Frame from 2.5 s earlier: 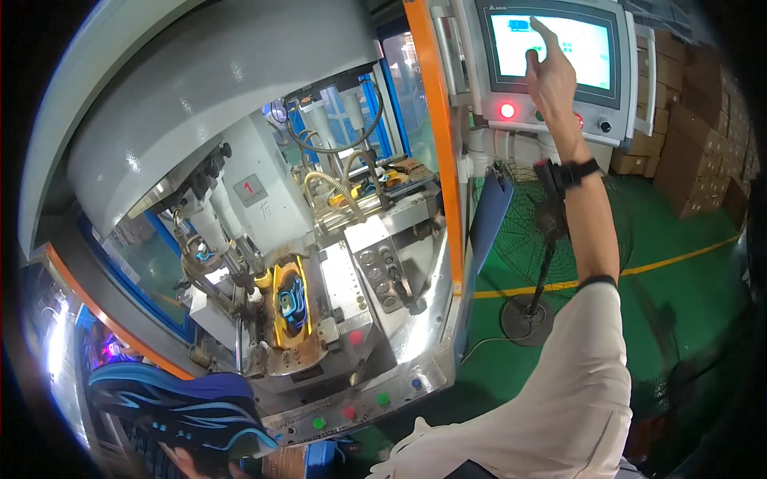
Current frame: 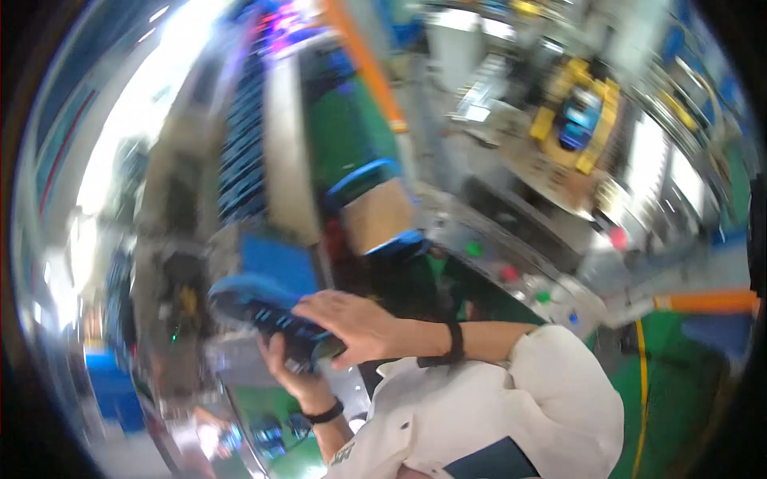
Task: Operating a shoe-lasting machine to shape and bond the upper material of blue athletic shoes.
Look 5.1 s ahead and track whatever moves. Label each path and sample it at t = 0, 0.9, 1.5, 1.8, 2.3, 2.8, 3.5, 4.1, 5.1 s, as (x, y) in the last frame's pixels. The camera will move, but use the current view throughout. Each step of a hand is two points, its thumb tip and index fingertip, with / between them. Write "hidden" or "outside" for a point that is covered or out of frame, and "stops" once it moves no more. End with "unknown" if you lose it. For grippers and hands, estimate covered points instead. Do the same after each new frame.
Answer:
blue and black athletic shoe: (273, 317) (227, 289) (242, 282) (453, 256) (738, 317) (738, 234) (635, 169) (572, 51) (572, 51)
blue and black athletic shoe: hidden hidden hidden (714, 278) (676, 209) (665, 182) (446, 244) (430, 355) (260, 427)
left hand: (273, 340)/(269, 316) (249, 319)/(241, 309) (247, 321)/(245, 305) (429, 293)/(424, 262) (657, 205)/(646, 195) (635, 179)/(633, 179) (404, 317)/(400, 292) (417, 380)/(417, 373) (276, 419)/(275, 423)
right hand: (335, 360)/(300, 308) (226, 284)/(210, 270) (259, 296)/(247, 261) (486, 309)/(509, 250) (689, 331)/(705, 323) (724, 257)/(733, 256) (624, 169)/(640, 157) (525, 244)/(524, 238) (136, 268)/(129, 254)

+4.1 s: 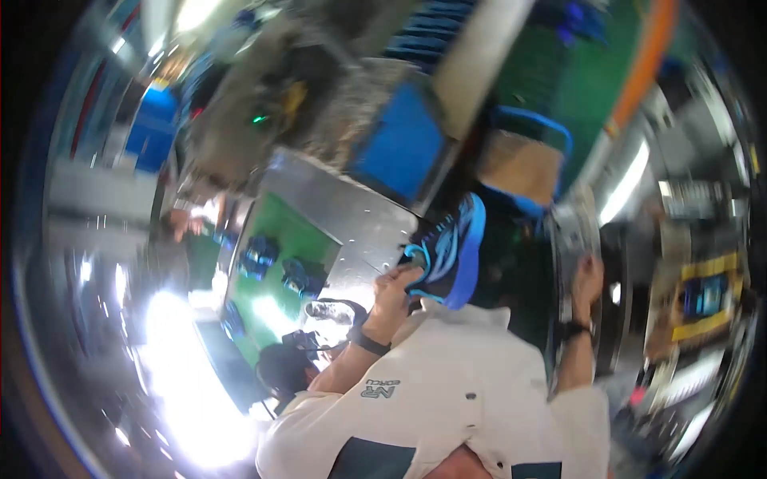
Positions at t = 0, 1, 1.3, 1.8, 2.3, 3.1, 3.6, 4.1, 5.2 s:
blue and black athletic shoe: (448, 254) (257, 225) (254, 238) stops
blue and black athletic shoe: hidden (234, 49) (214, 63) (348, 59) (657, 376) (666, 463) (706, 292) (716, 289) (716, 289)
blue and black athletic shoe: hidden hidden hidden hidden hidden (725, 315) (692, 211) (460, 216) (291, 266)
left hand: (415, 272)/(420, 267) (274, 228)/(270, 232) (301, 221)/(301, 218) (285, 86)/(358, 83) (622, 393)/(663, 345) (711, 303)/(710, 296) (593, 196)/(595, 195) (421, 247)/(423, 238) (309, 281)/(305, 285)
right hand: (587, 259)/(590, 254) (250, 29)/(251, 18) (220, 40)/(223, 26) outside (627, 417)/(662, 410) unknown

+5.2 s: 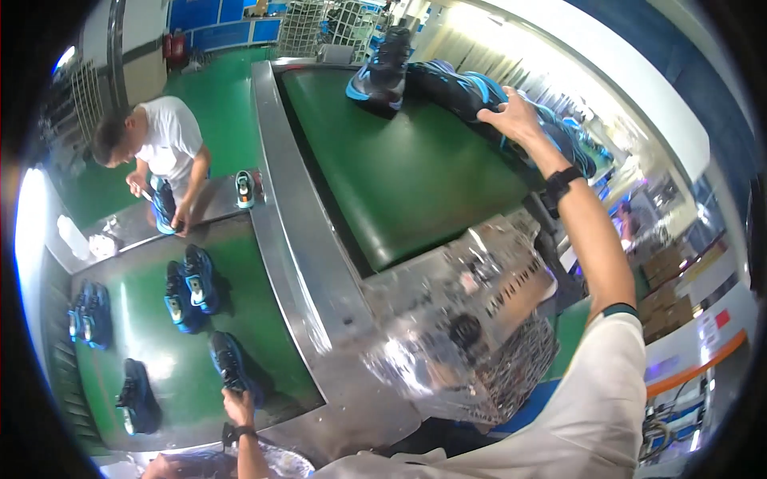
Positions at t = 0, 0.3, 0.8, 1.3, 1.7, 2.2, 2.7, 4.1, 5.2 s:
blue and black athletic shoe: (232, 365) (231, 368) (224, 384) stops
blue and black athletic shoe: (461, 93) (456, 97) (590, 212) (621, 433) outside outside hidden outside outside
blue and black athletic shoe: hidden hidden hidden hidden hidden hidden outside outside (240, 358)
blue and black athletic shoe: hidden hidden hidden hidden hidden hidden hidden (606, 187) (537, 133)
left hand: (243, 393)/(233, 391) (248, 395)/(228, 389) (436, 392)/(468, 389) (583, 421)/(585, 417) outside outside outside outside (231, 345)/(231, 349)
right hand: (484, 115)/(509, 90) (480, 105)/(489, 86) (651, 229)/(653, 209) (686, 391)/(692, 376) outside unknown

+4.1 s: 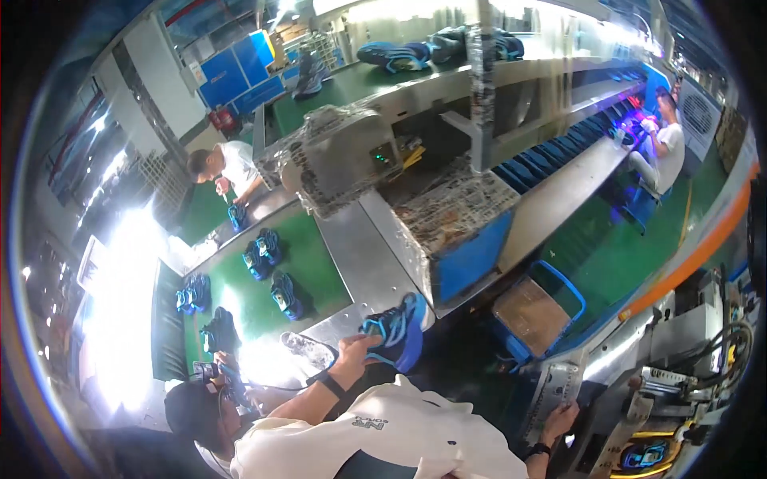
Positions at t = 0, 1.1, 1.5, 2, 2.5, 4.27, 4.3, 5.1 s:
blue and black athletic shoe: hidden hidden hidden hidden hidden (584, 370) (573, 358) (382, 347)
blue and black athletic shoe: (393, 333) (303, 250) (279, 246) stops
blue and black athletic shoe: (393, 55) (383, 57) (417, 53) (341, 46) (516, 266) (620, 472) (621, 465) (625, 473)
left hand: (379, 335)/(377, 336) (295, 255)/(296, 260) (304, 254)/(289, 249) (379, 265)/(388, 259) (448, 256)/(482, 260) (554, 364)/(560, 358) (542, 358)/(545, 353) (367, 352)/(369, 353)
right hand: (563, 406)/(571, 401) (429, 55)/(428, 35) (432, 56)/(425, 34) (369, 64)/(364, 24) (540, 256)/(566, 234) (634, 467)/(638, 478) (634, 465)/(639, 476) (551, 413)/(556, 410)

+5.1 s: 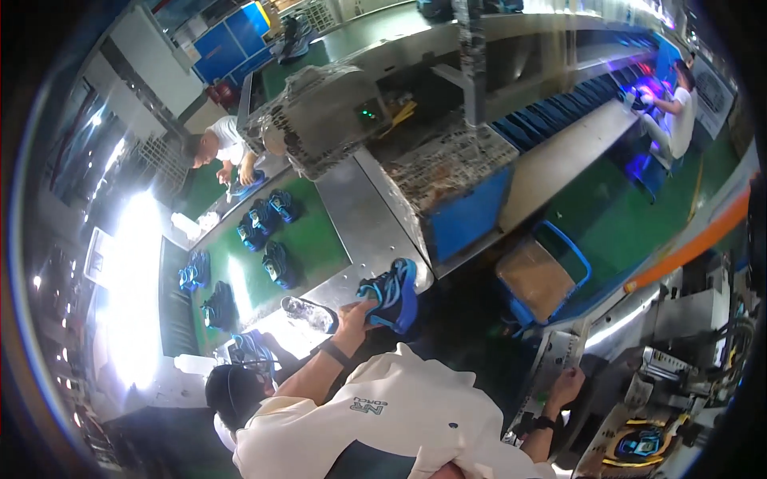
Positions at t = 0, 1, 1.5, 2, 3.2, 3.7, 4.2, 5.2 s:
blue and black athletic shoe: hidden hidden hidden hidden hidden (668, 438) (678, 427) (447, 297)
blue and black athletic shoe: (391, 296) (323, 230) (298, 192) (297, 188) hidden hidden hidden (287, 194)
blue and black athletic shoe: (291, 40) (291, 40) (291, 40) (307, 48) (617, 474) outside (655, 470) (655, 437)
left hand: (375, 302)/(377, 303) (316, 240)/(318, 246) (309, 205)/(304, 209) (314, 203)/(304, 208) (628, 445)/(635, 433) (653, 438)/(661, 425) (650, 397)/(646, 395) (412, 303)/(413, 302)
right hand: (568, 372)/(573, 369) (563, 137)/(563, 121) (329, 26)/(295, 36) (330, 36)/(314, 30) outside unknown

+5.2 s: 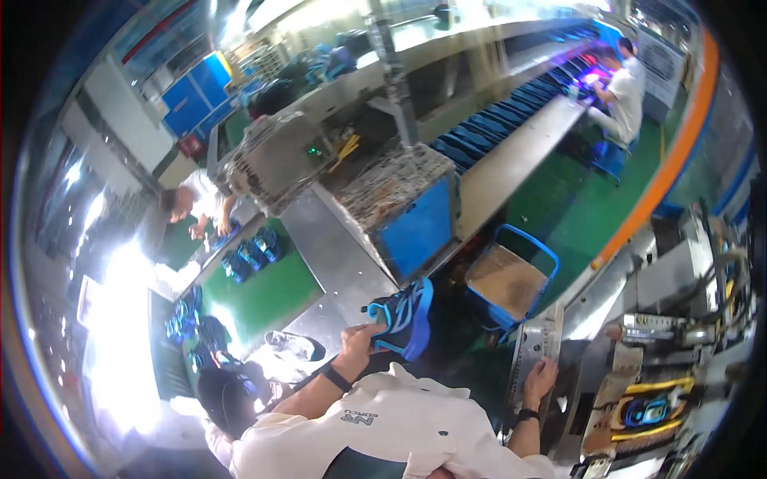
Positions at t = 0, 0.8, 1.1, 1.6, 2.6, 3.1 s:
blue and black athletic shoe: (401, 319) (268, 293) (264, 291) (250, 262) hidden hidden
blue and black athletic shoe: hidden hidden hidden hidden outside (629, 466)
blue and black athletic shoe: hidden (325, 64) (335, 53) (291, 60) outside outside
left hand: (381, 327)/(383, 327) (278, 313)/(272, 315) (277, 319)/(269, 321) (306, 253)/(317, 251) outside/(589, 475) (615, 469)/(624, 456)
right hand: (541, 363)/(544, 359) (327, 60)/(338, 32) (330, 64)/(341, 33) (289, 67)/(297, 24) outside outside

